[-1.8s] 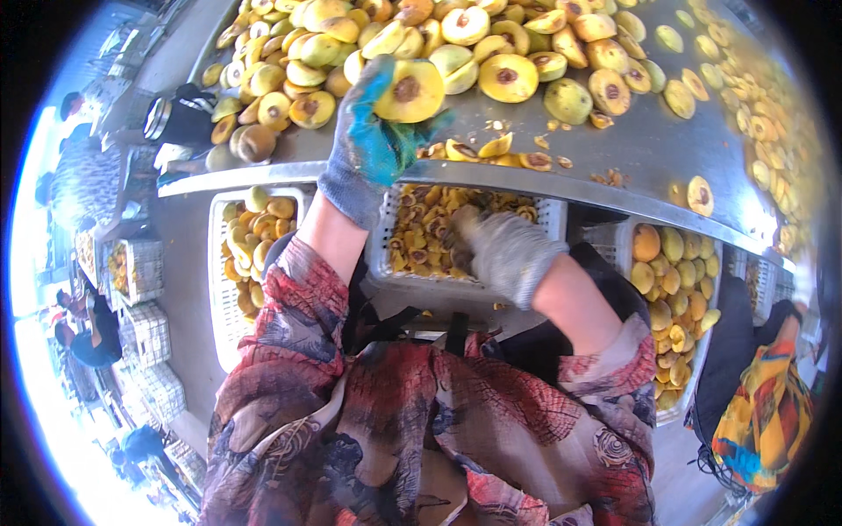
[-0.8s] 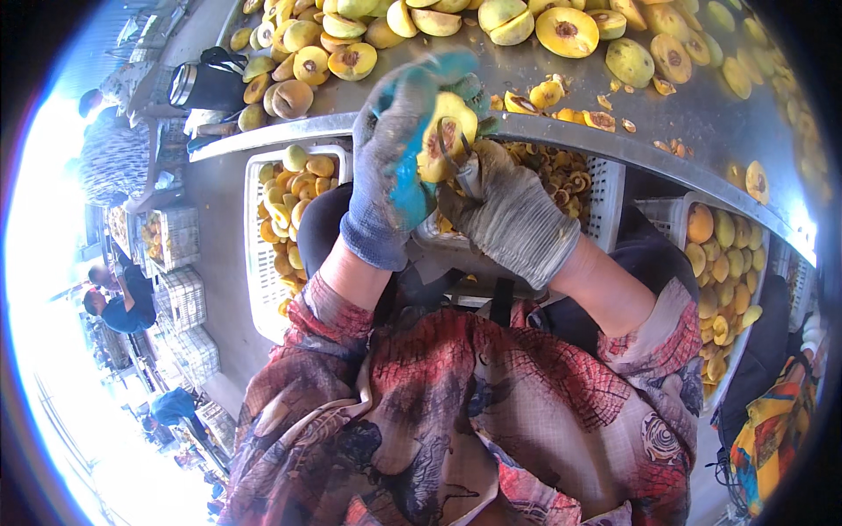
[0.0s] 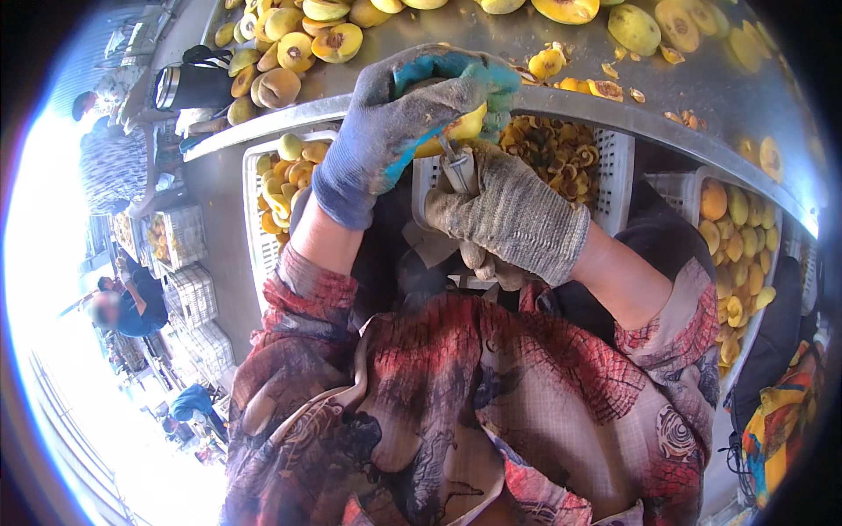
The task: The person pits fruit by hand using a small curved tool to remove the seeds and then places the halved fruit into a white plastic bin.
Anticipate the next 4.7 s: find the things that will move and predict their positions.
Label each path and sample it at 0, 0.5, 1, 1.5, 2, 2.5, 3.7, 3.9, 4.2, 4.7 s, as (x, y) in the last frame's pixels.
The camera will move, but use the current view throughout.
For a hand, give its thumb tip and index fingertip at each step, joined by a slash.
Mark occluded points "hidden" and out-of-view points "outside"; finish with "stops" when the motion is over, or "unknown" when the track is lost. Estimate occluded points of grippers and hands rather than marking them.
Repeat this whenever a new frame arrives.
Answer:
small curved metal pitting tool: (457, 167) (453, 179) hidden hidden hidden (482, 102) (428, 142) (419, 148) (421, 157) (424, 164)
yellow peach half: (457, 126) (438, 142) (343, 112) hidden hidden hidden hidden hidden hidden hidden
large yellow peach half: (566, 7) (566, 7) (566, 7) (566, 7) outside (442, 76) (417, 108) (412, 113) (423, 122) (421, 119)
left hand: (456, 92)/(467, 69) (417, 108)/(439, 74) (292, 100)/(304, 75) outside outside (388, 55)/(418, 35) (402, 89)/(395, 60) (376, 84)/(389, 67) (410, 93)/(410, 64) (385, 87)/(397, 55)
right hand: (432, 211)/(441, 209) (458, 227)/(435, 235) (505, 179)/(502, 157) (510, 200)/(513, 191) (507, 164)/(511, 147) (463, 136)/(485, 110) (409, 166)/(411, 142) (403, 199)/(408, 183) (401, 198)/(410, 179) (429, 208)/(397, 235)

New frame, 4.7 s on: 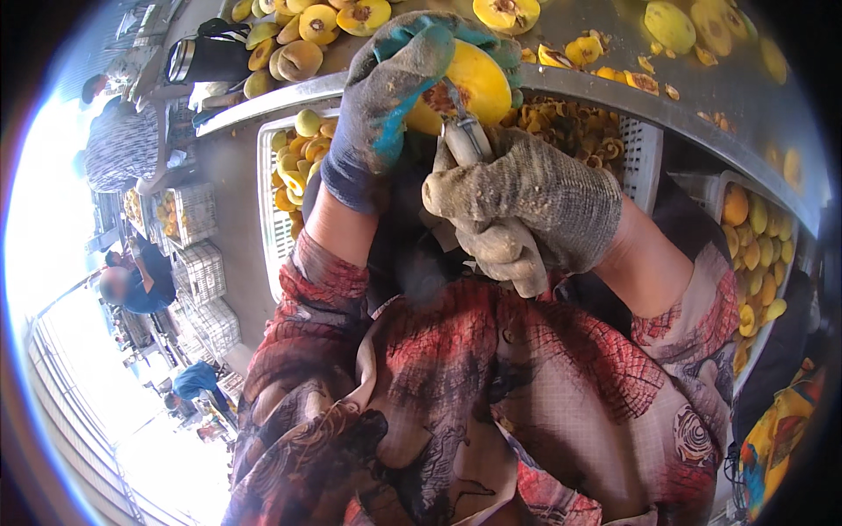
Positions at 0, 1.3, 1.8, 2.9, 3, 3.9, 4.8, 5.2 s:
small curved metal pitting tool: (464, 135) (451, 159) (470, 126) hidden hidden (481, 86) (463, 118) (464, 113)
large yellow peach half: (460, 89) (465, 106) (454, 78) hidden hidden hidden hidden hidden
small yellow peach half with dark pit: (363, 14) (363, 14) (363, 14) (405, 12) (422, 11) (445, 70) (453, 75) (460, 67)
left hand: (423, 55)/(434, 24) (438, 101)/(422, 47) (423, 47)/(429, 28) (397, 13)/outside (419, 4)/outside (435, 78)/(407, 28) (417, 54)/(429, 38) (413, 44)/(420, 21)
right hand: (470, 183)/(430, 212) (454, 201)/(445, 223) (473, 156)/(466, 113) (514, 160)/(520, 141) (523, 152)/(525, 127) (470, 114)/(490, 91) (448, 139)/(456, 118) (452, 148)/(448, 123)

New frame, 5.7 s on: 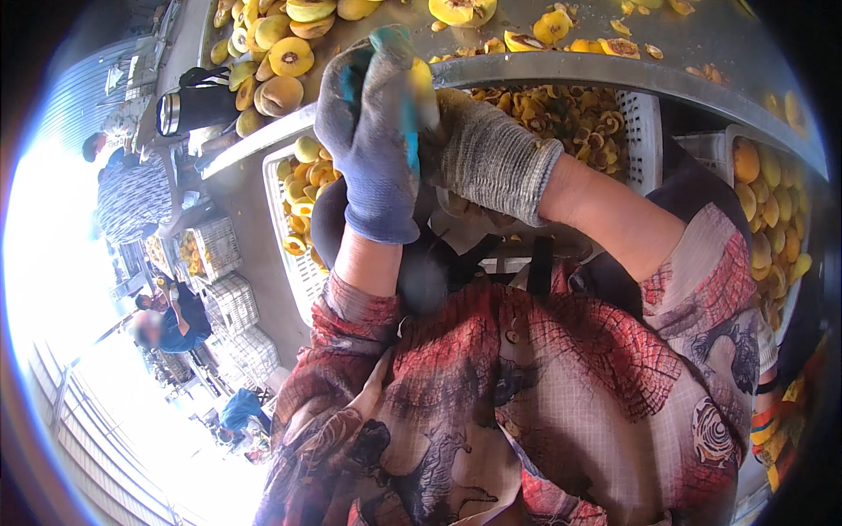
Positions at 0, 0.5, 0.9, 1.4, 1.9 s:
small curved metal pitting tool: (441, 114) (440, 106) (439, 128) (437, 159) (428, 180)
small yellow peach half with dark pit: (420, 89) (398, 88) (410, 94) (416, 124) (420, 137)
left hand: (384, 65)/(382, 39) (357, 63)/(373, 40) (382, 82)/(380, 53) (406, 109)/(401, 68) (393, 122)/(390, 71)
right hand: (407, 168)/(402, 155) (423, 137)/(437, 105) (431, 152)/(430, 120) (420, 199)/(421, 186) (411, 235)/(417, 227)

